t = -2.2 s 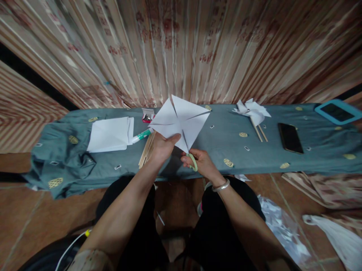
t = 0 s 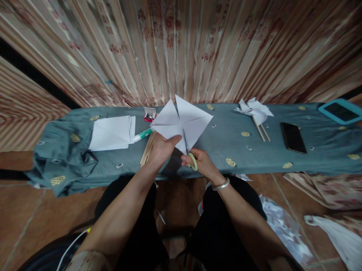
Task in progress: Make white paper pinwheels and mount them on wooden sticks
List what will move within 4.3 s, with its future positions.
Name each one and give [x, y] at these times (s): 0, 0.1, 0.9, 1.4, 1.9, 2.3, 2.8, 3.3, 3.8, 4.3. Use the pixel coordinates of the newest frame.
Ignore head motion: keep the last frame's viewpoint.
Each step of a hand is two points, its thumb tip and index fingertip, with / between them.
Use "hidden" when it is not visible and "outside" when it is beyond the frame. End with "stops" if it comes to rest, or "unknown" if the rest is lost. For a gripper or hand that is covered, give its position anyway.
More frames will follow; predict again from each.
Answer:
white paper square with diagonal slits: [182, 123] [181, 124] [181, 124] [180, 125] [173, 122] [187, 140] [188, 143] stops
scissors with light green handles: [188, 153] [188, 153] [188, 153] [188, 152] [205, 161] [223, 140] [219, 138] stops
left hand: [181, 136]/[176, 130] [181, 135]/[176, 131] [180, 136]/[176, 131] [181, 136]/[177, 131] [175, 134]/[170, 130] [186, 147]/[183, 141] [177, 152]/[171, 134] [188, 161]/[187, 149] [156, 140]/[157, 129] [141, 139]/[141, 133]
right hand: [179, 157]/[183, 161] [179, 157]/[183, 162] [179, 157]/[184, 162] [178, 157]/[185, 162] [198, 167]/[200, 163] [220, 148]/[227, 137] [221, 140]/[221, 136] [192, 149]/[189, 140] stops

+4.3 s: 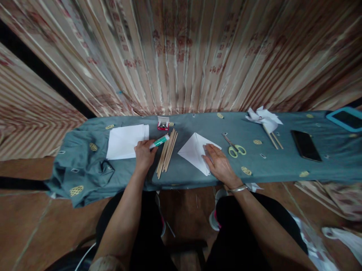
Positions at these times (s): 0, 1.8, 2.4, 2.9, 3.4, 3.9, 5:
green and white glue stick: [159, 142] [216, 143] [209, 142] [207, 142] [205, 143] [205, 144] [208, 146]
left hand: [156, 147]/[155, 141] [198, 157]/[198, 152] stops
right hand: [205, 156]/[204, 146] [208, 147]/[210, 145] [203, 146]/[207, 147] [202, 146]/[205, 146] [200, 147]/[203, 146] [200, 149]/[202, 147] [203, 152]/[204, 149]

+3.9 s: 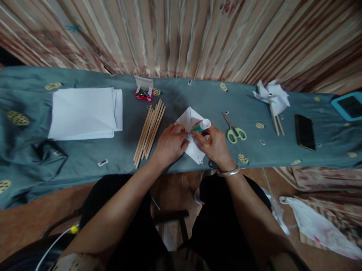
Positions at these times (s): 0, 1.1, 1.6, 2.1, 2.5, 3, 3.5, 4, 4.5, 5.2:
green and white glue stick: [201, 126] [205, 129] [207, 128] [207, 127] [205, 126] [203, 125] [211, 121] [208, 126] [198, 131] [196, 131]
left hand: [187, 141]/[187, 138] [186, 141]/[187, 138] [187, 141]/[187, 138] [187, 142]/[187, 137] [187, 141]/[187, 138] [187, 141]/[188, 138] [187, 141]/[187, 137] [183, 140]/[185, 115] [182, 139]/[183, 115] [181, 140]/[181, 116]
right hand: [193, 131]/[195, 129] [197, 136]/[198, 131] [198, 134]/[200, 131] [198, 132]/[201, 128] [197, 131]/[199, 128] [194, 130]/[197, 127] [202, 124]/[201, 121] [211, 123]/[203, 125] [201, 132]/[198, 128] [199, 133]/[197, 128]

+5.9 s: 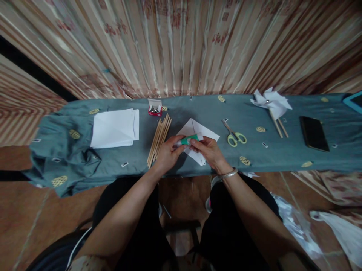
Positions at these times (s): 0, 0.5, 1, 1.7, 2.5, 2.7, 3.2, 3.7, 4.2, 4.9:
green and white glue stick: [189, 139] [149, 139] [145, 134] stops
left hand: [185, 145]/[186, 138] [146, 145]/[144, 138] [192, 160]/[197, 151] [192, 151]/[194, 151] [192, 148]/[192, 150] [191, 148]/[192, 150] [191, 148]/[191, 149] [192, 147]/[191, 149] [192, 148]/[191, 149] [193, 147]/[194, 147]
right hand: [190, 141]/[190, 141] [213, 142]/[209, 140] [211, 153]/[202, 148] [211, 152]/[203, 148] [200, 149]/[198, 150] [201, 149]/[198, 150] [201, 150]/[198, 151] [201, 150]/[198, 152] [201, 148]/[194, 144] [200, 149]/[194, 142]

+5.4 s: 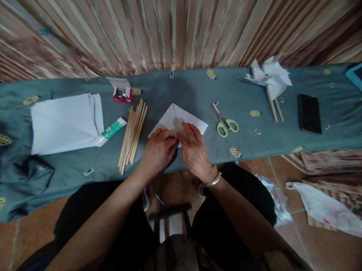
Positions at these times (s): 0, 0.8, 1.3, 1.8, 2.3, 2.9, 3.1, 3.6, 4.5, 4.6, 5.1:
white paper square with diagonal slits: [178, 126] [180, 129] [180, 130] [181, 130] [179, 132] [176, 135] [176, 136] [176, 139] [172, 136] stops
left hand: [176, 143]/[179, 144] [178, 148]/[179, 144] [170, 146]/[176, 143] [176, 142]/[179, 137] [181, 146]/[181, 134] [180, 159]/[180, 157] [176, 159]/[177, 158] [170, 163]/[170, 163] [172, 165]/[179, 157] stops
right hand: [184, 143]/[176, 135] [204, 135]/[198, 119] [204, 137]/[200, 126] [202, 140]/[197, 130] [204, 140]/[199, 129] [205, 147]/[193, 139] [205, 150]/[190, 143] [187, 154]/[184, 154] [179, 145]/[176, 147] stops

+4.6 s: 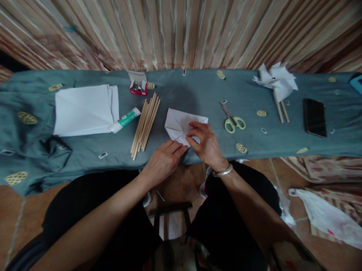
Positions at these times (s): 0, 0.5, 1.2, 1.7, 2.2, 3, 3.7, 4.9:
left hand: [181, 154]/[187, 148] [180, 154]/[188, 148] [180, 153]/[188, 148] [180, 153]/[188, 148] [180, 153]/[188, 147] [183, 152]/[188, 149] [175, 145]/[182, 142] [181, 152]/[181, 153]
right hand: [188, 136]/[186, 138] [188, 136]/[186, 138] [190, 136]/[187, 138] [190, 136]/[187, 139] [190, 138]/[182, 136] [195, 143]/[183, 135] [209, 122]/[205, 116] [216, 151]/[203, 139]

